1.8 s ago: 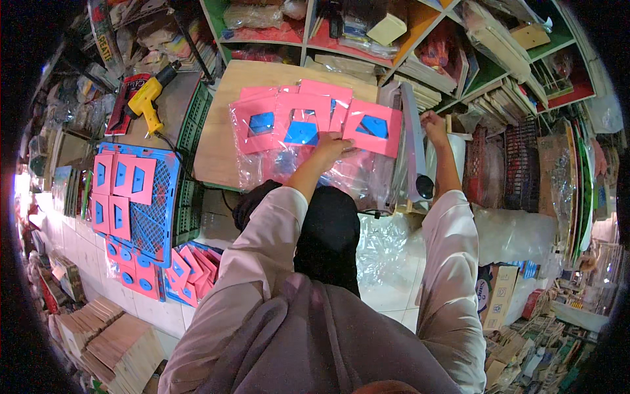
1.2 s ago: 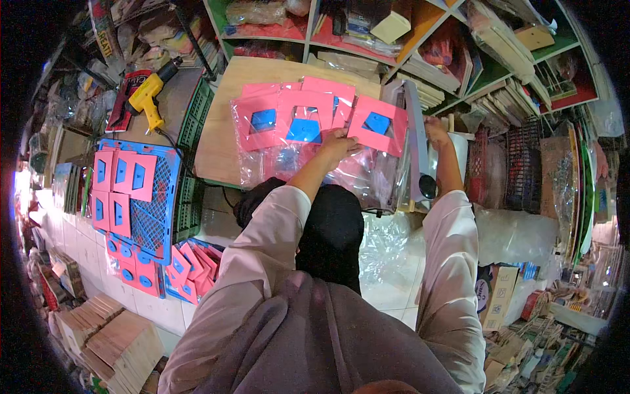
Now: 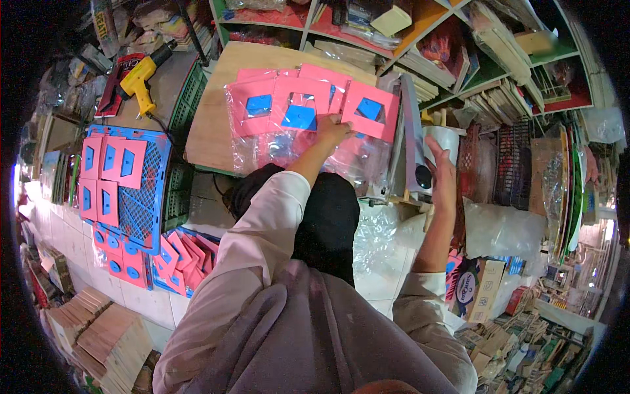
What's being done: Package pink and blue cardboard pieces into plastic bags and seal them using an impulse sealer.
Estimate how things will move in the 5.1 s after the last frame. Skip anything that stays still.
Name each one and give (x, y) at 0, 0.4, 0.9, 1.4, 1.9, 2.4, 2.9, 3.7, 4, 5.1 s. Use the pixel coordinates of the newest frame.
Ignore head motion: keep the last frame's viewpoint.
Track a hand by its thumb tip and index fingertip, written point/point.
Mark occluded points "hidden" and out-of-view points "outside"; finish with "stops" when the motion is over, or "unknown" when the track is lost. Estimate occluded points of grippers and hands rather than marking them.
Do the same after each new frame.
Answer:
bagged pink card with blue insert: (370, 110) (369, 109) (368, 109) (347, 81) (285, 129) (301, 201) (325, 188) (367, 123) (366, 124) (152, 170)
grey impulse sealer arm with black knob: (412, 130) (402, 127) (398, 128) (399, 116) (412, 125) (412, 125) (412, 125) (412, 125) (403, 131) (411, 129)
left hand: (352, 123)/(352, 121) (352, 123)/(353, 120) (348, 122)/(351, 117) (323, 107)/(321, 99) (280, 163)/(279, 147) (284, 215)/(292, 207) (297, 184)/(300, 177) (349, 128)/(349, 121) (349, 128)/(349, 121) (161, 186)/(160, 179)
right hand: (440, 155)/(432, 147) (389, 157)/(399, 157) (374, 158)/(402, 144) (389, 165)/(392, 161) (453, 194)/(456, 187) (368, 233)/(371, 233) (383, 217)/(383, 209) (437, 151)/(430, 149) (414, 145)/(407, 155) (428, 198)/(418, 192)

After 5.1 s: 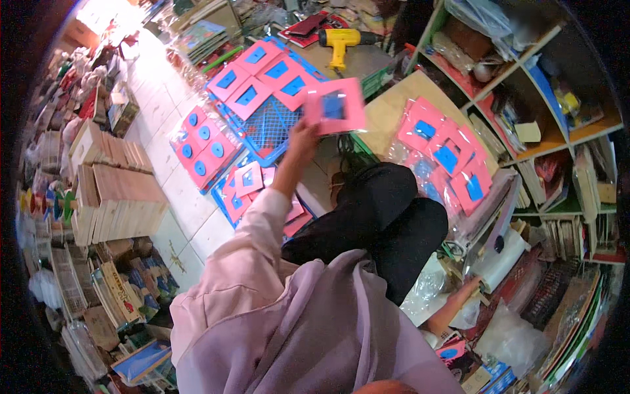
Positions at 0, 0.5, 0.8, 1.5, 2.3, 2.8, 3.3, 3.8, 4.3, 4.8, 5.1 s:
bagged pink card with blue insert: (335, 106) (269, 128) (273, 132) stops
pink cardboard frame: (293, 87) (293, 87) (297, 87) (306, 92) (405, 240) (412, 233) stops
blue trapezoid piece: (293, 87) (293, 87) (296, 87) (306, 91) (405, 243) (406, 232) hidden hidden hidden hidden (395, 232)
clear plastic bag: hidden hidden hidden hidden hidden hidden hidden hidden (472, 244) (476, 232) (487, 227)
left hand: (316, 124)/(318, 118) (266, 137)/(247, 134) (291, 96)/(284, 87) (313, 107)/(307, 88) (370, 240)/(394, 247) (383, 215)/(407, 216) (346, 204)/(349, 177) (349, 200)/(353, 173) (354, 200)/(355, 173) (420, 172)/(426, 147) (465, 235)/(466, 212)
right hand: (482, 278)/(474, 272) (433, 287)/(435, 286) (417, 270)/(422, 266) (416, 277)/(425, 272) (426, 231)/(424, 220) (416, 239)/(419, 234) (448, 257)/(448, 257) (439, 247)/(440, 248) (462, 251)/(464, 254) (456, 256)/(459, 251) (453, 247)/(458, 240)

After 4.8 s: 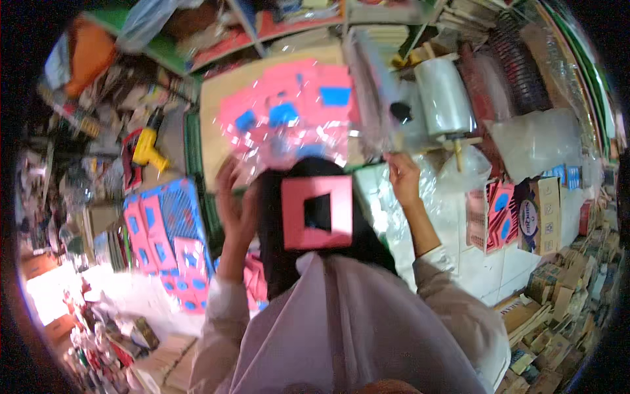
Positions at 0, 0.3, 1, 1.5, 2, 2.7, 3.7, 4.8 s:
pink cardboard frame: (317, 212) (317, 212) (317, 212) (317, 212) (317, 212) (347, 178) (302, 91) (298, 85)
blue trapezoid piece: hidden (315, 221) (319, 220) (323, 215) (347, 210) (377, 175) (324, 100) (305, 91)
clear plastic bag: (382, 123) (376, 116) (327, 118) (327, 118) (323, 117) (328, 116) (319, 106) (309, 103)
left hand: (252, 185)/(234, 162) (366, 151)/(346, 128) (297, 134)/(308, 130) (299, 141)/(311, 137) (309, 139)/(308, 130) (302, 141)/(311, 125) (304, 101)/(300, 99) (290, 96)/(283, 88)
right hand: (392, 161)/(388, 156) (373, 168)/(367, 161) (316, 223)/(318, 218) (336, 212)/(339, 202) (359, 196)/(365, 185) (383, 176)/(380, 171) (325, 102)/(330, 101) (419, 120)/(420, 122)

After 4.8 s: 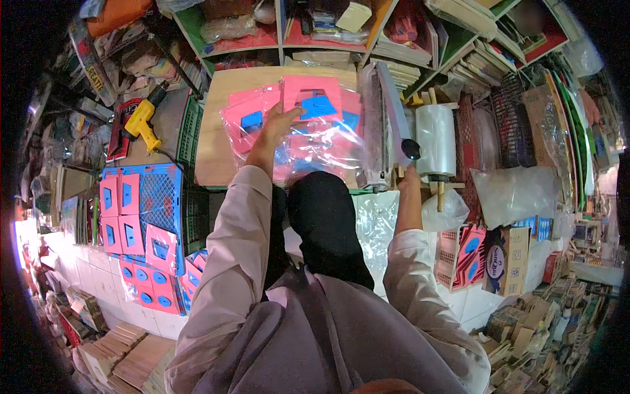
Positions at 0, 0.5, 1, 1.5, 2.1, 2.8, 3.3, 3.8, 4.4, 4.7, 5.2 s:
pink cardboard frame: (312, 99) (355, 107) (353, 106) (352, 103) (354, 103) (351, 100) (354, 100) (354, 99) (339, 88) (290, 106) (284, 173)
blue trapezoid piece: (317, 107) (361, 118) (360, 116) (359, 114) (361, 111) (359, 109) (362, 109) (361, 109) (348, 97) (304, 112) (305, 174)
clear plastic bag: (317, 120) (358, 125) (356, 123) (356, 122) (358, 121) (354, 118) (358, 118) (356, 116) (343, 105) (304, 125) (304, 185)
left hand: (302, 108)/(295, 99) (351, 122)/(328, 100) (350, 120)/(336, 109) (350, 121)/(344, 112) (351, 118)/(345, 112) (348, 117)/(339, 112) (352, 117)/(338, 110) (350, 119)/(338, 112) (337, 108)/(318, 95) (295, 138)/(283, 131) (306, 197)/(293, 185)
right hand: (410, 158)/(410, 160) (446, 170)/(455, 166) (372, 132)/(381, 114) (384, 139)/(390, 127) (414, 128)/(407, 124) (370, 151)/(388, 126) (404, 125)/(401, 135) (382, 135)/(393, 138) (405, 139)/(402, 141) (382, 165)/(385, 162) (363, 198)/(345, 177)

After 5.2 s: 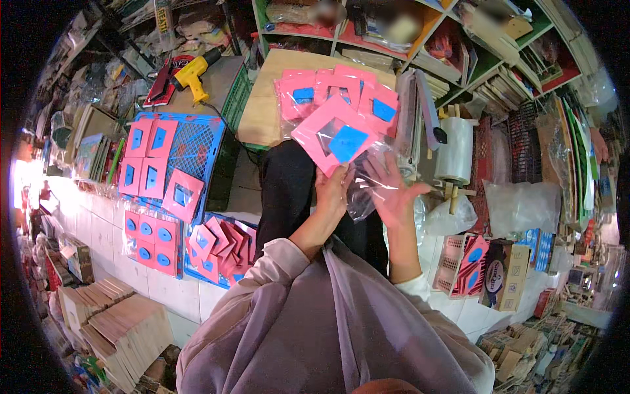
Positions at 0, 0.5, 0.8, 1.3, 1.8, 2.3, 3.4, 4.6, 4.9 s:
pink cardboard frame: (334, 135) (349, 168) (368, 155) (386, 108) (389, 109) (387, 102) (389, 114) stops
blue trapezoid piece: (348, 144) (363, 172) (382, 157) (398, 109) (401, 108) (398, 97) (399, 113) stops
clear plastic bag: (346, 151) (362, 176) (381, 160) (396, 113) (399, 112) (397, 105) (396, 116) stops
left hand: (344, 163)/(334, 153) (313, 175)/(318, 175) (335, 163)/(337, 160) (366, 118)/(363, 117) (371, 120)/(367, 116) (369, 116)/(366, 113) (374, 123)/(370, 122) stops
right hand: (398, 166)/(383, 151) (401, 192)/(399, 192) (415, 172)/(413, 171) (435, 149)/(436, 146) (436, 145)/(434, 142) (421, 153)/(421, 154) (473, 170)/(475, 173) (419, 132)/(426, 135) (413, 129)/(419, 137)

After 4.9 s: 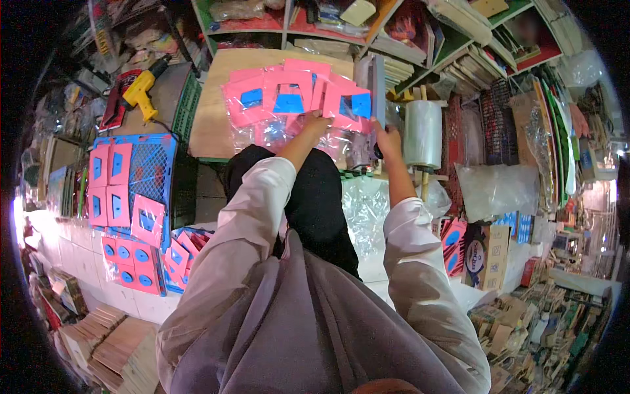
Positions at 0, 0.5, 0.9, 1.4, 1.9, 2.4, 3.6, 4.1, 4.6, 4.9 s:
pink cardboard frame: (348, 106) (199, 120) (145, 177) stops
blue trapezoid piece: (361, 105) (207, 114) (144, 173) stops
clear plastic bag: (351, 106) (198, 121) (144, 177) stops
bagged pink card with blue insert: hidden (337, 103) (337, 103) (337, 103) (337, 103) (323, 135) (340, 169) (337, 146) (350, 113) (350, 109)
left hand: (333, 118)/(331, 114) (182, 151)/(179, 139) (154, 202)/(148, 198) (279, 127)/(263, 101) (308, 115)/(304, 111) (313, 111)/(318, 120) (320, 152)/(330, 148) (324, 131)/(325, 123) (341, 107)/(329, 101) (340, 104)/(335, 99)
right hand: (374, 120)/(382, 126) (404, 192)/(400, 190) (357, 215)/(352, 211) (321, 129)/(326, 114) (332, 144)/(331, 130) (343, 157)/(333, 149) (422, 190)/(412, 176) (407, 179)/(395, 176) (401, 148)/(405, 141) (420, 129)/(419, 126)

